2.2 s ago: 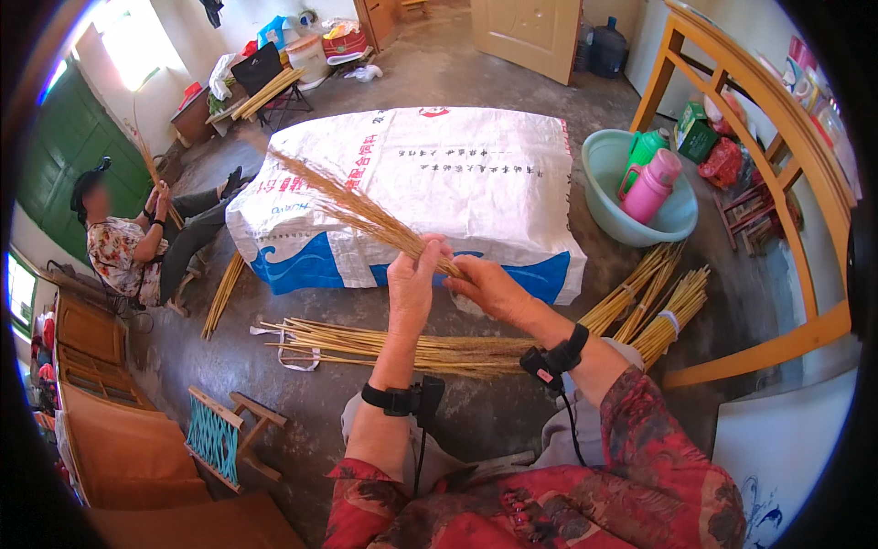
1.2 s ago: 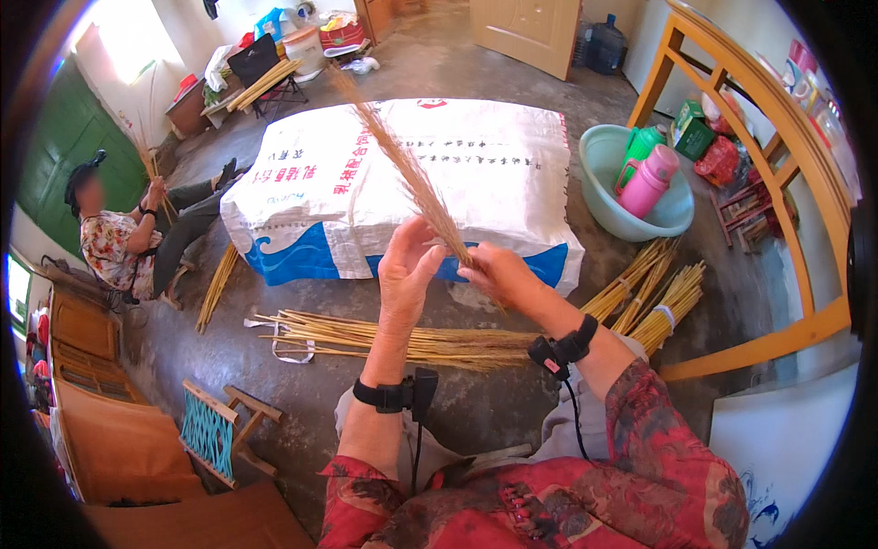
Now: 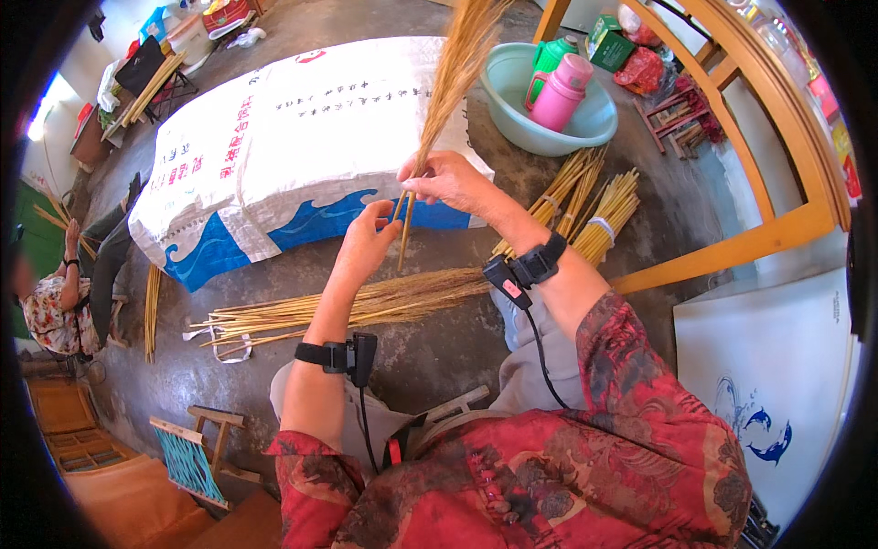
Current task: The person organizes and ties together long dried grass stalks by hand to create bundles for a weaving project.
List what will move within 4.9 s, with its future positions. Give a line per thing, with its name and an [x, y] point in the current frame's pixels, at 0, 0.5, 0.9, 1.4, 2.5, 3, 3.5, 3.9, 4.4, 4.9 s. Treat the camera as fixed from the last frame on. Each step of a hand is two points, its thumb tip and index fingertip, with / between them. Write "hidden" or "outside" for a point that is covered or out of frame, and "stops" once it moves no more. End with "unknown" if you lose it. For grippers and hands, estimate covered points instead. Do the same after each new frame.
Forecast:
small bunch of dried grass stalks: [423, 154] [402, 165] [415, 165] [425, 146] [364, 182] [329, 175] [347, 183] [354, 182] [330, 196] [325, 206]
left hand: [399, 225]/[388, 205] [404, 219]/[397, 214] [408, 217]/[403, 211] [404, 215]/[395, 197] [301, 198]/[331, 187] [260, 202]/[285, 193] [265, 196]/[293, 191] [255, 203]/[279, 198] [235, 217]/[254, 213] [247, 214]/[265, 209]
right hand: [404, 185]/[403, 182] [395, 199]/[392, 194] [399, 198]/[400, 194] [402, 172]/[398, 172] [392, 172]/[378, 188] [452, 143]/[447, 134] [437, 172]/[429, 154] [437, 167]/[425, 147] [540, 103]/[535, 95] [442, 161]/[438, 153]

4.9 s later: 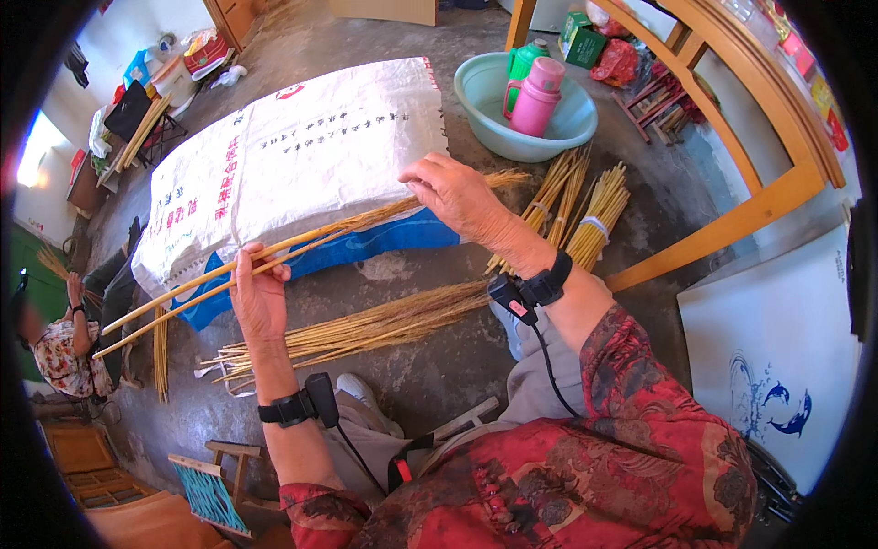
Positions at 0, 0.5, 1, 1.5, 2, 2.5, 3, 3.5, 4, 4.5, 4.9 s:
small bunch of dried grass stalks: [313, 239] [318, 262] [305, 257] [294, 259] [284, 251] [288, 250] [282, 244] [276, 238] [271, 229] [262, 246] [273, 261]
left hand: [241, 253]/[258, 246] [238, 253]/[260, 252] [225, 261]/[241, 261] [257, 253]/[263, 244] [275, 242]/[283, 245] [276, 234]/[286, 241] [293, 233]/[300, 237] [304, 238]/[313, 243] [306, 241]/[316, 247] [279, 241]/[292, 243] [252, 245]/[262, 243]
right hand: [419, 183]/[414, 176] [381, 279]/[372, 252] [397, 247]/[384, 226] [385, 259]/[377, 260] [380, 267]/[371, 259] [384, 270]/[374, 265] [379, 265]/[372, 259] [372, 281]/[363, 273] [373, 290]/[363, 284] [375, 271]/[369, 274] [394, 237]/[385, 235]

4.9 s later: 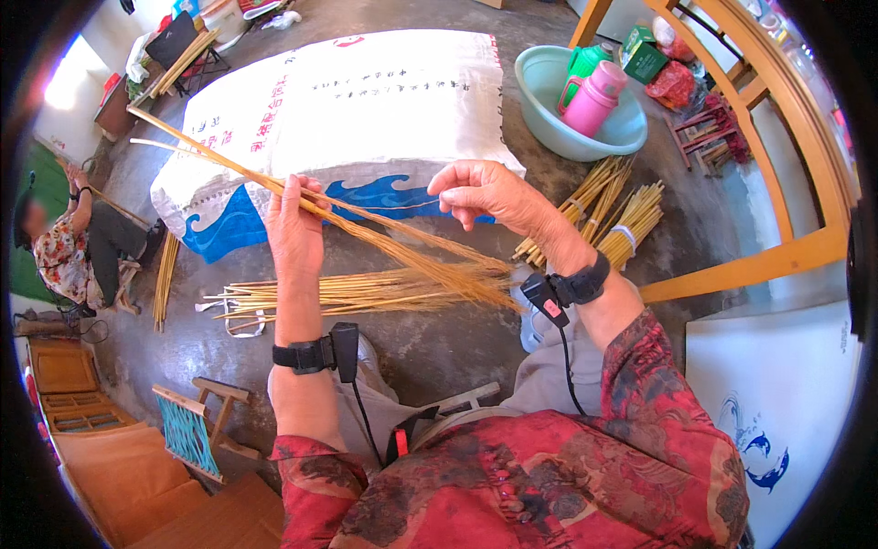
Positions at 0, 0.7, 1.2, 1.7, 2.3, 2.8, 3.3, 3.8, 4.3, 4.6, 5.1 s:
small bunch of dried grass stalks: [309, 200] [317, 204] [315, 205] [304, 198] [315, 185] [319, 177] [316, 178] [304, 197] [314, 193] [336, 191] [326, 190]
left hand: [290, 180]/[300, 180] [279, 179]/[291, 175] [281, 179]/[296, 172] [282, 179]/[297, 168] [319, 177]/[338, 164] [330, 177]/[350, 168] [324, 174]/[343, 166] [286, 177]/[302, 165] [293, 176]/[307, 166] [310, 174]/[324, 166] [317, 176]/[332, 168]
right hand: [444, 197]/[433, 194] [450, 211]/[440, 204] [447, 220]/[435, 213] [452, 219]/[441, 209] [414, 216]/[404, 210] [407, 229]/[395, 222] [420, 225]/[403, 214] [458, 189]/[446, 185] [452, 185]/[445, 178] [421, 218]/[415, 210] [408, 222]/[401, 217]

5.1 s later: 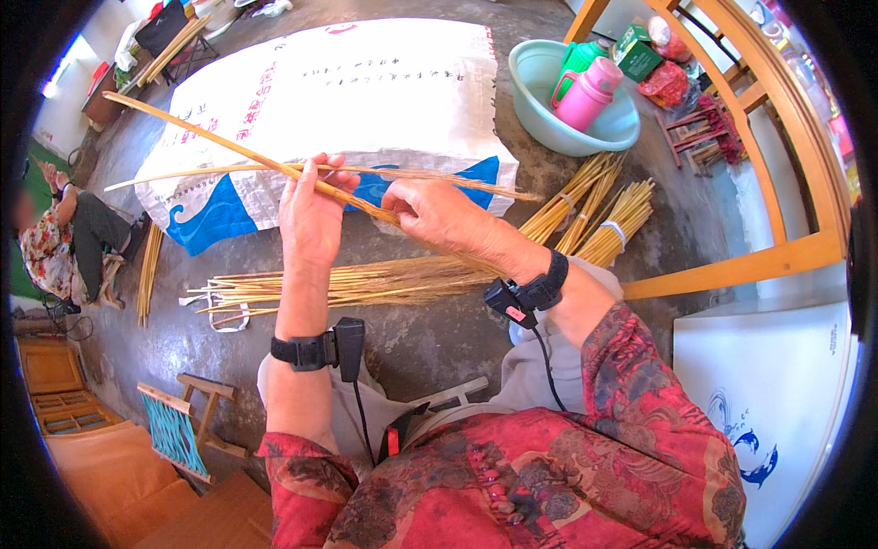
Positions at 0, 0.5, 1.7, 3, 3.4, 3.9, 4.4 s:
small bunch of dried grass stalks: [316, 180] [299, 177] [281, 192] [294, 254] [291, 219] [238, 285] [288, 403]
wooden folding stool with red webbing: [456, 395] [456, 395] [456, 395] [446, 429] [455, 401] [454, 417] hidden
left hand: [307, 165]/[322, 157] [310, 170]/[321, 166] [279, 178]/[292, 173] [232, 215]/[234, 211] [240, 193]/[256, 183] [178, 265]/[188, 249] [198, 446]/[194, 426]
right hand: [400, 214]/[393, 209] [401, 213]/[392, 207] [423, 258]/[414, 250] [459, 437]/[458, 441] [483, 419]/[476, 421] [436, 404]/[414, 382] [370, 426]/[330, 360]

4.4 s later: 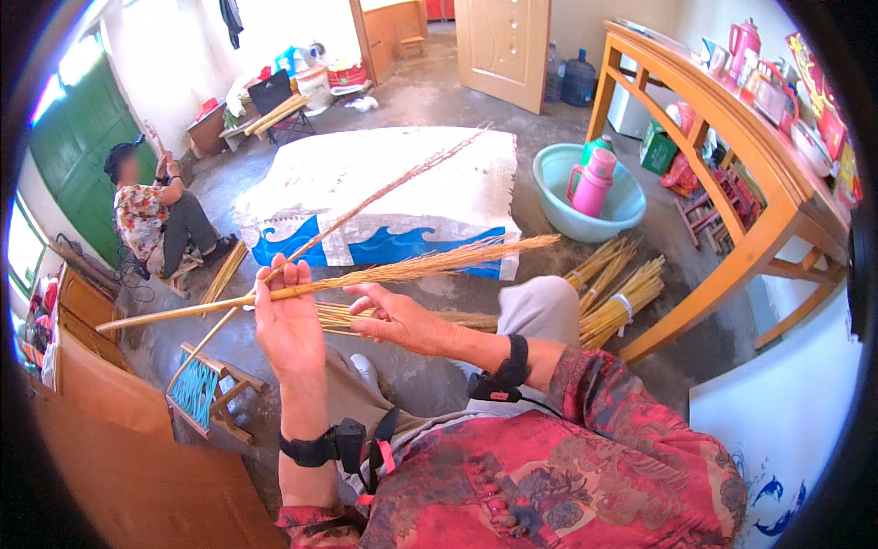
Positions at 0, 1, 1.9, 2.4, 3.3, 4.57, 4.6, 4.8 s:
small bunch of dried grass stalks: [318, 284] [501, 199] [463, 217] [421, 213] [390, 226] [428, 221] [420, 222] [400, 220]
left hand: [255, 286]/[263, 269] [417, 278]/[427, 277] [391, 284]/[400, 287] [396, 238]/[411, 232] [360, 220]/[372, 217] [375, 214]/[390, 211] [376, 214]/[391, 211] [356, 213]/[373, 210]
right hand: [357, 323]/[349, 291] [481, 187]/[465, 193] [445, 227]/[439, 236] [452, 171]/[421, 177] [419, 220]/[405, 225] [438, 277]/[435, 277] [437, 283]/[433, 283] [412, 334]/[409, 332]

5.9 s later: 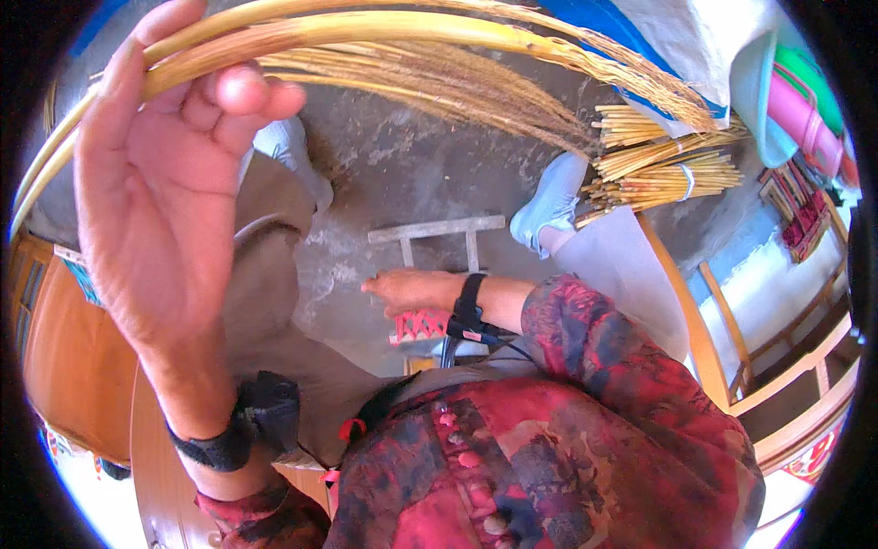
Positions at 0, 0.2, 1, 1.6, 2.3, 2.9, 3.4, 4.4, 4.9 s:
small bunch of dried grass stalks: [329, 25] [272, 45] [296, 45] [259, 12] [453, 172] [415, 496] [301, 320] [655, 451] [775, 466]
wooden folding stool with red webbing: [436, 274] [438, 282] [319, 203] [394, 280] [427, 265] [427, 265] [418, 249] hidden hidden
left hand: [118, 81]/[200, 9] [110, 94]/[178, 25] [162, 69]/[236, 20] [127, 35]/outside [46, 304]/[207, 32] [161, 535]/[178, 528] [87, 377]/[144, 279] outside/[471, 529] [523, 536]/[564, 510]
right hand: [387, 317]/[367, 292] [387, 321]/[380, 301] [480, 332]/[480, 331] [417, 304]/[418, 294] [406, 207]/[400, 186] [402, 248]/[388, 237] [399, 299]/[396, 291] [558, 529]/[642, 499] [723, 516]/[717, 483]

